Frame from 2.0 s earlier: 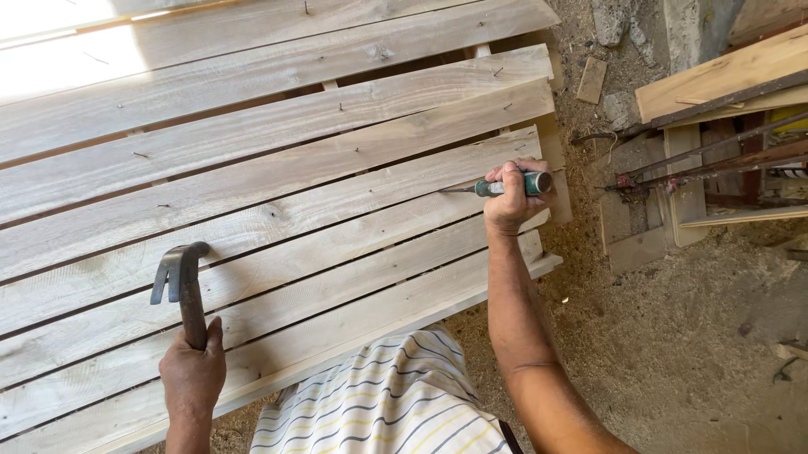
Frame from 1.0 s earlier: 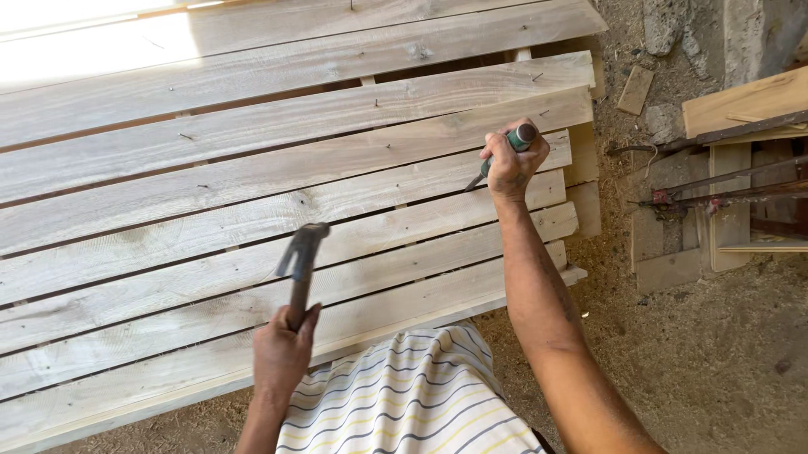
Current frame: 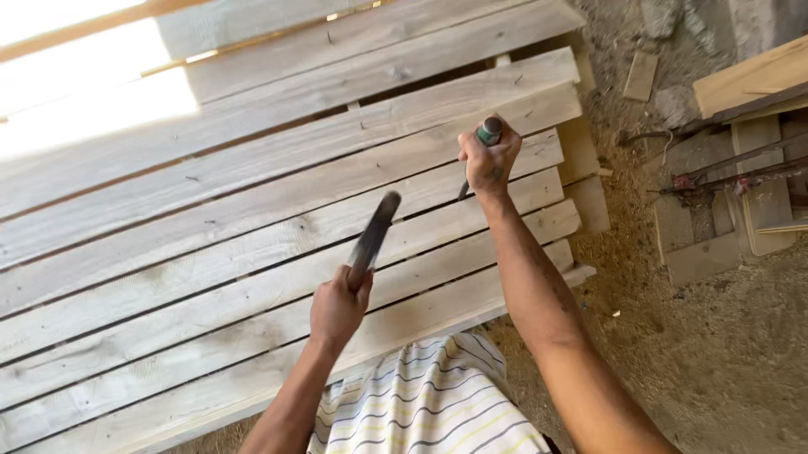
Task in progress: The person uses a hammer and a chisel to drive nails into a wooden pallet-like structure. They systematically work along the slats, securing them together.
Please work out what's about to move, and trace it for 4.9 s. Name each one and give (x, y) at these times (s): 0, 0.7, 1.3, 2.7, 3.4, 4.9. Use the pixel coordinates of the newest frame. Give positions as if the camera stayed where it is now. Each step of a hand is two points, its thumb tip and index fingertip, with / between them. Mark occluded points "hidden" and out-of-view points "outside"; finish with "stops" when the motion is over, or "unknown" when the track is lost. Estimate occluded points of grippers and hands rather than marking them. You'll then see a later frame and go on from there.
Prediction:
claw hammer with wooden handle: (369, 247) (355, 227) (339, 239) (335, 235) (367, 170) (474, 130)
green-handled chisel: (478, 156) (474, 140) (456, 206) (462, 209) (447, 182) (459, 180)
left hand: (372, 262)/(357, 270) (364, 246)/(351, 253) (346, 262)/(331, 280) (344, 264)/(328, 279) (372, 204)/(348, 202) (455, 151)/(436, 153)
right hand: (469, 126)/(476, 137) (464, 128)/(474, 137) (409, 233)/(408, 225) (453, 218)/(439, 216) (440, 169)/(431, 178) (457, 169)/(440, 169)

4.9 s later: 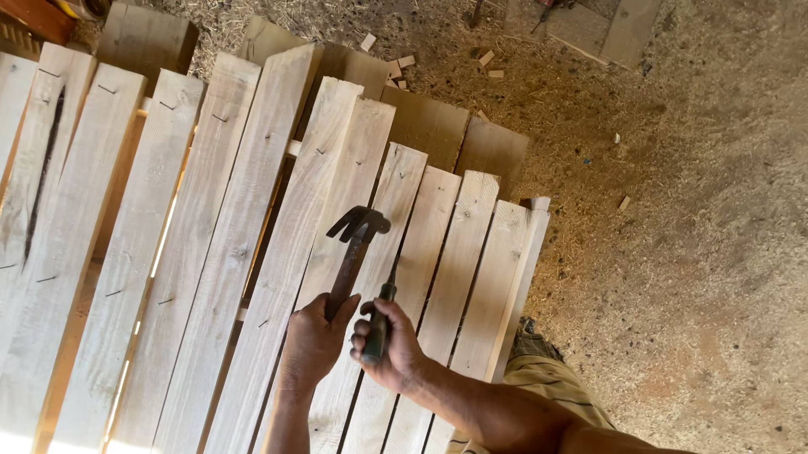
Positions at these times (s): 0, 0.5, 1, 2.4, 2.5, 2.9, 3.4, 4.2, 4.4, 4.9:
claw hammer with wooden handle: (350, 262) (342, 272) (343, 272) (338, 233) (374, 228) (366, 220) outside outside outside outside
green-handled chisel: (385, 300) (380, 317) (389, 293) (390, 289) (391, 294) (387, 297) (415, 277) outside outside outside
left hand: (353, 299)/(345, 310) (346, 304)/(333, 319) (344, 306)/(333, 319) (368, 262)/(362, 283) (375, 258)/(357, 268) (373, 250)/(352, 263) outside outside outside outside
right hand: (373, 299)/(363, 309) (360, 331)/(368, 337) (355, 307)/(370, 314) (366, 330)/(369, 336) (366, 315)/(367, 321) (359, 311)/(366, 319) (401, 281)/(412, 288) outside outside outside

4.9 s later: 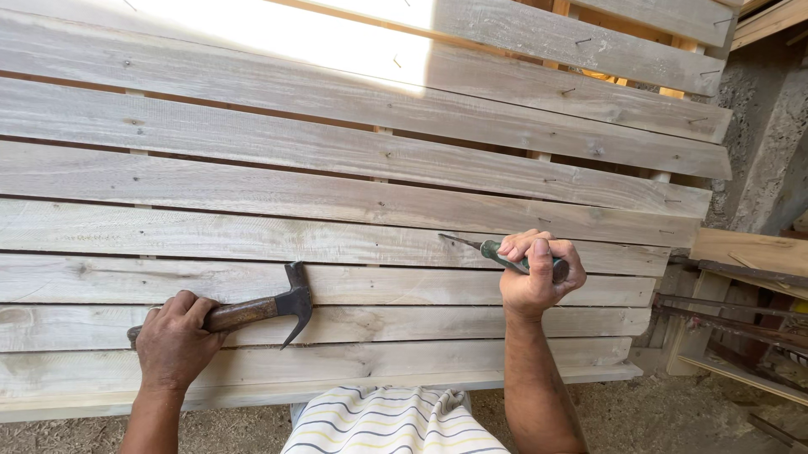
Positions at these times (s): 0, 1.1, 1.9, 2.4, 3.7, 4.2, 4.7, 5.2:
claw hammer with wooden handle: (242, 313) (241, 313) (245, 316) (332, 267) (353, 264) (341, 257) (341, 255) (340, 246)
green-handled chisel: (504, 256) (553, 261) (547, 249) (543, 250) (547, 257) (574, 259) (555, 214) (543, 209)
left hand: (229, 330)/(213, 310) (232, 330)/(214, 311) (238, 332)/(223, 315) (344, 309)/(328, 308) (348, 277)/(333, 266) (329, 278)/(312, 280) (332, 274)/(315, 282) (343, 267)/(327, 278)
right hand: (539, 243)/(534, 259) (574, 268)/(568, 272) (564, 246)/(562, 252) (541, 255)/(543, 258) (540, 265)/(545, 266) (595, 272)/(598, 270) (573, 226)/(574, 227) (543, 215)/(545, 218)

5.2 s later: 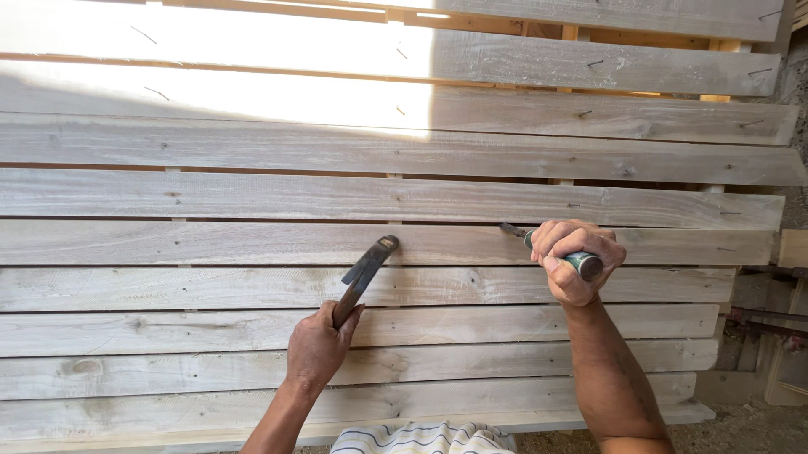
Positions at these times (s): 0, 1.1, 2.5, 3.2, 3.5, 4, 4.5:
claw hammer with wooden handle: (357, 286) (339, 305) (404, 305) (391, 305) stops
green-handled chisel: (552, 247) (565, 257) (801, 346) (768, 251) (762, 255) (764, 238) (797, 283)
left hand: (360, 308)/(346, 318) (372, 288)/(362, 288) (420, 332)/(406, 344) (419, 329)/(403, 345) (419, 331)/(405, 346) stops
right hand: (552, 254)/(555, 256) (567, 255)/(568, 260) outside outside (802, 261)/(800, 265) (798, 234)/(794, 241) outside

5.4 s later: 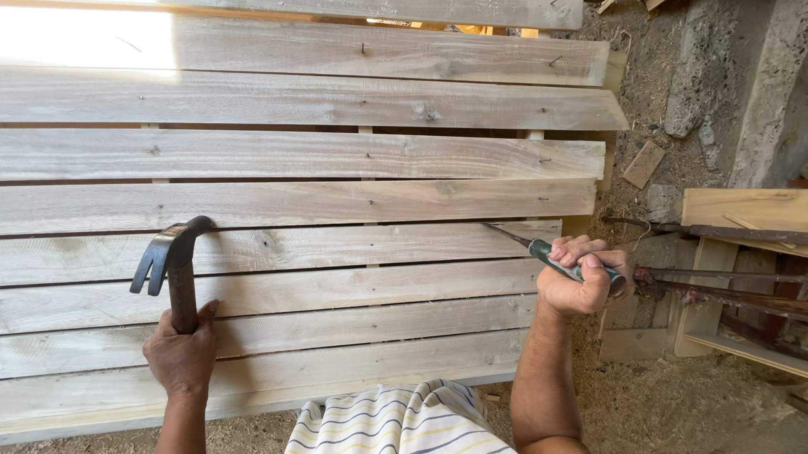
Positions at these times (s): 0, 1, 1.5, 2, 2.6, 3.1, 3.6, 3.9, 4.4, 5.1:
claw hammer with wooden handle: (179, 280) (305, 294) (310, 285) (329, 256) (347, 286) (336, 242) (290, 233) (289, 238) (288, 238) (314, 231)
green-handled chisel: (553, 255) (499, 241) (474, 251) (476, 268) (473, 264) (503, 215) (486, 192) (466, 191) (449, 189) (453, 191)
left hand: (215, 302)/(198, 324) (324, 326)/(310, 337) (329, 327)/(317, 338) (340, 291)/(326, 295) (352, 301)/(334, 301) (336, 288)/(322, 289) (298, 270)/(282, 283) (298, 270)/(283, 282) (298, 271)/(286, 286) (322, 273)/(308, 274)
right hand: (594, 260)/(592, 265) (513, 242)/(511, 247) (468, 262)/(474, 266) (468, 265)/(475, 264) (468, 273)/(473, 274) (528, 216)/(529, 218) (498, 188)/(498, 197) (477, 171)/(476, 191) (450, 165)/(451, 188) (441, 200)/(452, 205)

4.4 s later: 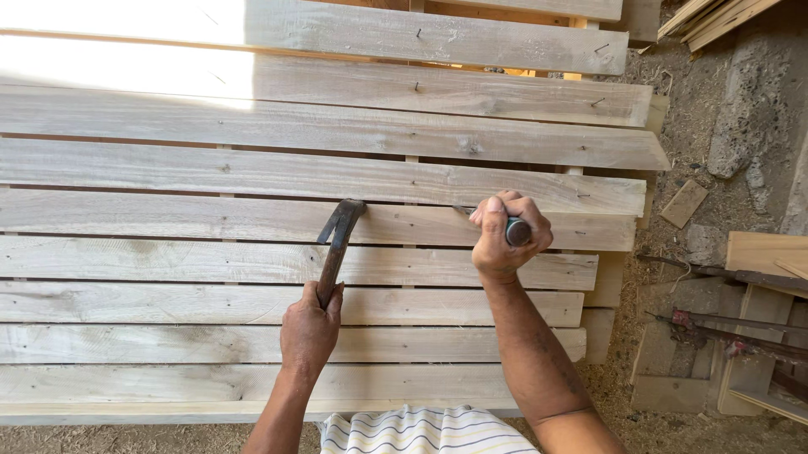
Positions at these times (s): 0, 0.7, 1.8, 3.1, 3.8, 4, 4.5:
claw hammer with wooden handle: (335, 256) (363, 251) (380, 238) (353, 241) (339, 255) stops
green-handled chisel: (494, 222) (498, 224) (508, 240) (647, 359) (718, 224) (698, 239) (682, 236)
left hand: (342, 287)/(328, 301) (368, 291)/(354, 291) (381, 258)/(365, 263) (367, 277)/(340, 286) (356, 285)/(333, 293) (356, 286)/(332, 296) (362, 282)/(337, 289)
right hand: (496, 200)/(495, 220) (486, 231)/(496, 237) (501, 237)/(510, 243) (659, 368)/(659, 372) (758, 240)/(755, 244) (738, 256)/(733, 259) (703, 240)/(703, 243)

